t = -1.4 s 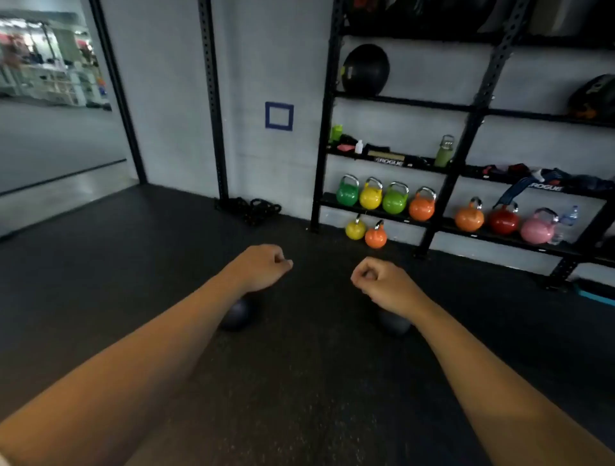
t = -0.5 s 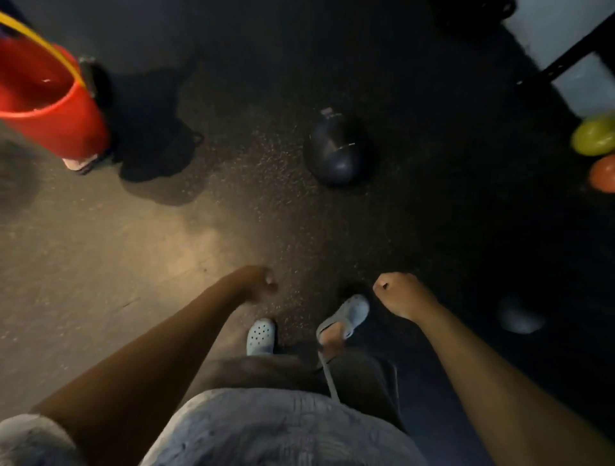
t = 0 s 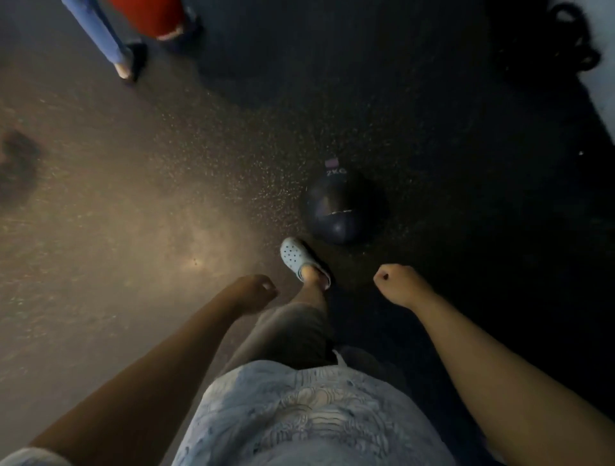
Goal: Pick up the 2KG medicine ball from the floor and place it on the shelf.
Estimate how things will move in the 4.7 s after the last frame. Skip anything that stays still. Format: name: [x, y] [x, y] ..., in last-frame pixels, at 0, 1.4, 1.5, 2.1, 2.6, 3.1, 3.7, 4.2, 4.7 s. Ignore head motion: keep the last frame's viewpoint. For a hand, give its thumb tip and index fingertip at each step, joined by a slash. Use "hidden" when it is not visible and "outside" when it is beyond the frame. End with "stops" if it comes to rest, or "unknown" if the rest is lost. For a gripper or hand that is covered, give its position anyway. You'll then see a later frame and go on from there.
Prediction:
black 2KG medicine ball with purple tag: [340, 206] [346, 187] [356, 167] outside hidden hidden hidden hidden hidden
left hand: [274, 289]/[274, 289] [322, 152]/[315, 169] [334, 123]/[326, 143] outside unknown
right hand: [375, 276]/[375, 286] [379, 145]/[384, 154] [399, 120]/[401, 132] outside unknown

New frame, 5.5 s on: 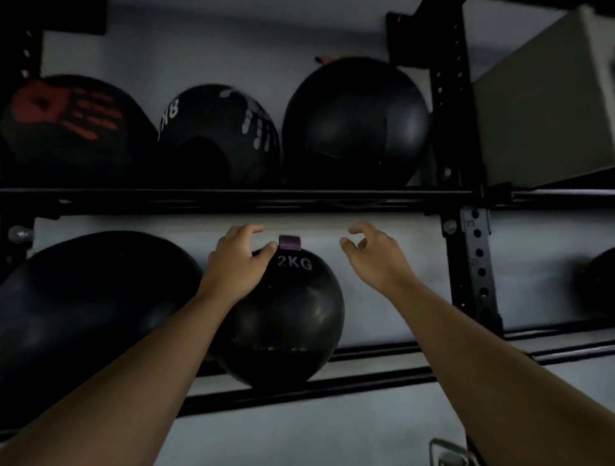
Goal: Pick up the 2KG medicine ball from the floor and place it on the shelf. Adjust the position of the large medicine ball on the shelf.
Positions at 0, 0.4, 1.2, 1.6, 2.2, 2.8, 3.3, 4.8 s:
large black medicine ball with orange tag: [356, 130] [356, 130] [356, 136] [358, 135] [428, 76] [536, 100] [502, 214] [428, 294]
left hand: [275, 236]/[265, 223] [338, 125]/[319, 113] [342, 79]/[307, 91] [339, 83]/[312, 97] [392, 3]/[363, 12] [507, 8]/[450, 31] [462, 179]/[399, 175] [381, 248]/[367, 242]
right hand: [345, 235]/[350, 226] [415, 132]/[418, 121] [426, 93]/[412, 107] [429, 95]/[409, 105] [527, 60]/[507, 57] outside outside/[579, 181] [473, 252]/[462, 243]

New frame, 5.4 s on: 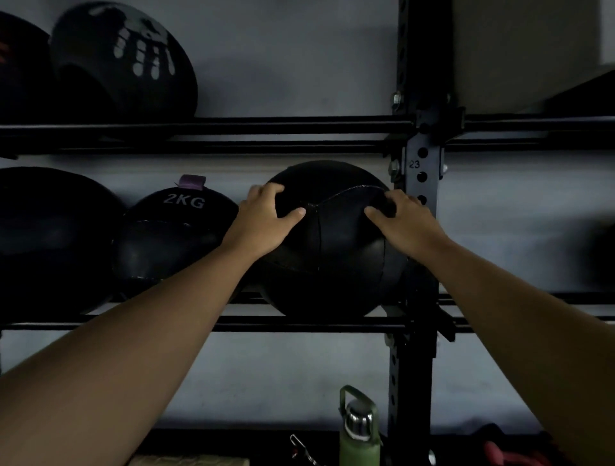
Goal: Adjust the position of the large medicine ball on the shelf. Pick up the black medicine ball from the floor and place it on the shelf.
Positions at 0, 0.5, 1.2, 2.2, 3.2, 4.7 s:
large black medicine ball with orange tag: [327, 242] [315, 224] stops
left hand: [305, 211]/[289, 190] outside unknown
right hand: [366, 210]/[379, 198] outside unknown

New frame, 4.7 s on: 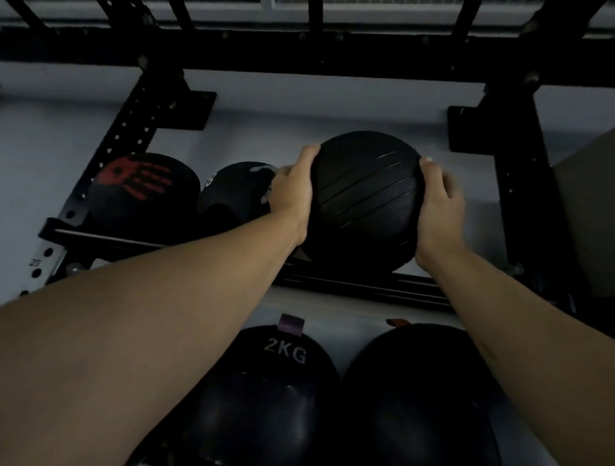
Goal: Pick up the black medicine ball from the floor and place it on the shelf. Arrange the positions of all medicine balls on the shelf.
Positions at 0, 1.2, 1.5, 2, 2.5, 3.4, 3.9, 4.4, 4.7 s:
large black medicine ball with orange tag: [423, 404] [423, 404] [423, 404] [423, 404] [423, 404] [439, 435] [447, 436] [442, 439] [466, 434]
small black ribbed medicine ball: [364, 203] [353, 234] stops
left hand: [324, 145]/[323, 167] [340, 205]/[339, 200] [338, 218]/[331, 203] [366, 277]/[366, 259] [418, 413]/[408, 380] [484, 433]/[405, 360] [461, 386]/[400, 344] [409, 369]/[384, 341] [293, 341]/[284, 321]
right hand: [422, 158]/[413, 166] [374, 206]/[373, 197] [374, 224]/[380, 205] [401, 266]/[401, 245] [508, 401]/[499, 359] [541, 417]/[538, 372] [531, 388]/[530, 360] [488, 367]/[484, 339] [319, 355]/[331, 328]

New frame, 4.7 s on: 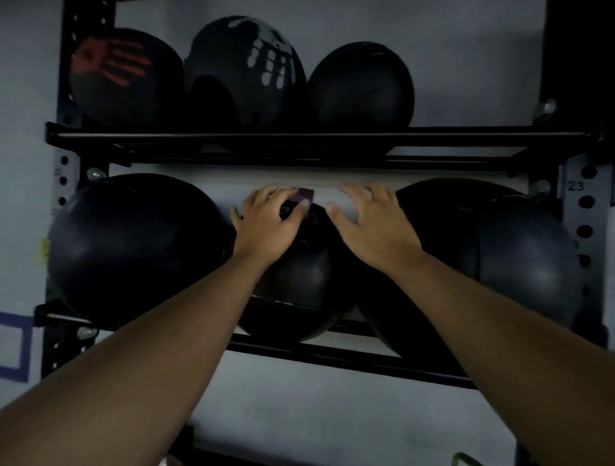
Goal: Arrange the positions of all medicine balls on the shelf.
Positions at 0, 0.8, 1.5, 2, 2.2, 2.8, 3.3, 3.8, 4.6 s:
black 2KG medicine ball with purple tag: [296, 274] [273, 266] [271, 268] [274, 269] [273, 271] [268, 267] stops
black 6KG medicine ball with yellow tag: [139, 250] [139, 250] [139, 250] [139, 250] [139, 250] [139, 250] [137, 252] [127, 251] [111, 247]
left hand: [301, 203]/[292, 190] [268, 210]/[260, 206] [273, 227]/[271, 203] [271, 209]/[272, 198] [266, 213]/[268, 199] [169, 184]/[177, 177] [95, 203]/[85, 188] [60, 202]/[57, 207] [69, 190]/[75, 179]
right hand: [324, 209]/[337, 189] [284, 210]/[303, 199] [290, 228]/[307, 209] [294, 207]/[304, 201] [295, 213]/[296, 203] [180, 198]/[203, 188] [138, 193]/[189, 195] [156, 182]/[185, 188] [152, 183]/[185, 184]

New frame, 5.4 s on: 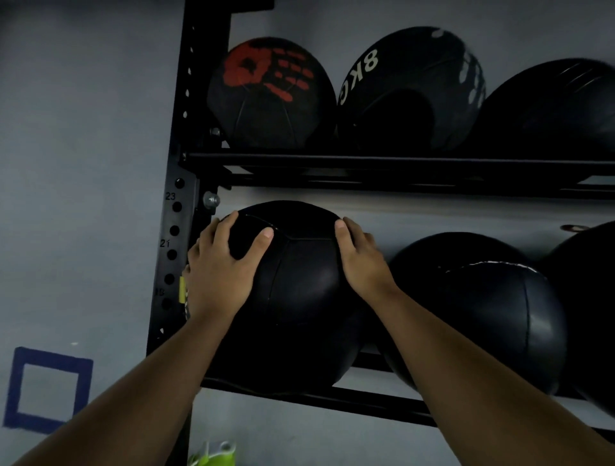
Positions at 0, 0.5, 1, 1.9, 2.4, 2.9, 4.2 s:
small black ribbed medicine ball: [553, 117] [553, 117] [553, 117] [518, 120] [500, 126] [548, 100] [548, 100]
black 6KG medicine ball with yellow tag: [281, 298] [285, 294] [398, 224] stops
8KG medicine ball with white handprint: [411, 96] [411, 96] [411, 96] [411, 96] [411, 96] [414, 100] [402, 82]
left hand: [266, 230]/[235, 210] [310, 256]/[260, 220] [445, 136]/[425, 118] [567, 75]/[551, 60] [562, 71]/[542, 56] [410, 46]/[380, 31] [231, 45]/[227, 34]
right hand: [339, 222]/[342, 216] [354, 257]/[362, 240] [560, 98]/[557, 91] [614, 60]/[599, 74] [605, 55]/[592, 61] [443, 26]/[444, 16] [245, 44]/[259, 27]

